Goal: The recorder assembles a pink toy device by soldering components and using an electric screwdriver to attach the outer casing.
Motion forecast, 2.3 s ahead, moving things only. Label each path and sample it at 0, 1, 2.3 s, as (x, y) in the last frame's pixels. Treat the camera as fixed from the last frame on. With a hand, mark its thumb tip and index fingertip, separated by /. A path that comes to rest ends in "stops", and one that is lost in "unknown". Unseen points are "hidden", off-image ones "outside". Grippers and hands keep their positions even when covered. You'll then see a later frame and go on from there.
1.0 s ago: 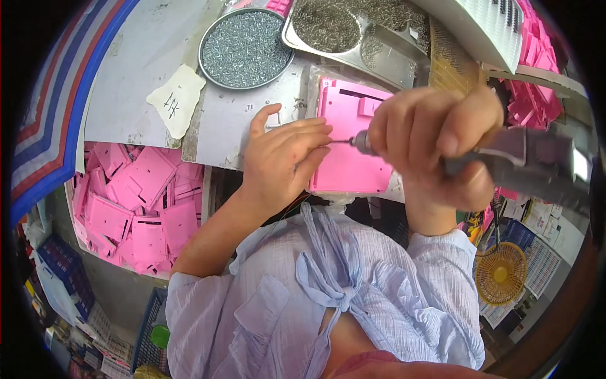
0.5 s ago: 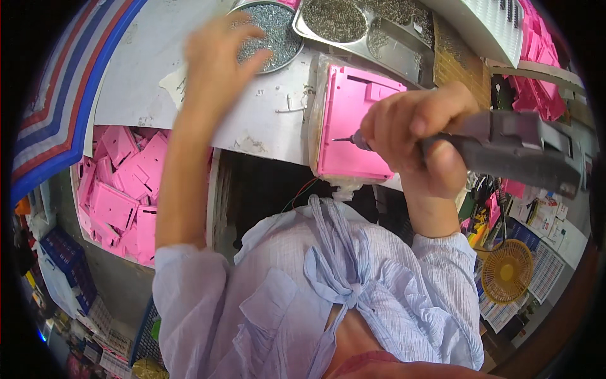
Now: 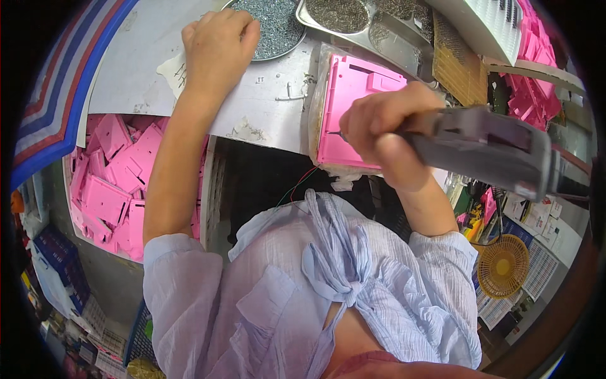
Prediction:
grey electric screwdriver: (464, 145) (442, 211) (504, 137)
left hand: (259, 27)/(248, 32) (314, 157)/(342, 134) (357, 141)/(375, 124)
right hand: (366, 144)/(377, 127) (341, 194)/(358, 177) (457, 107)/(456, 103)

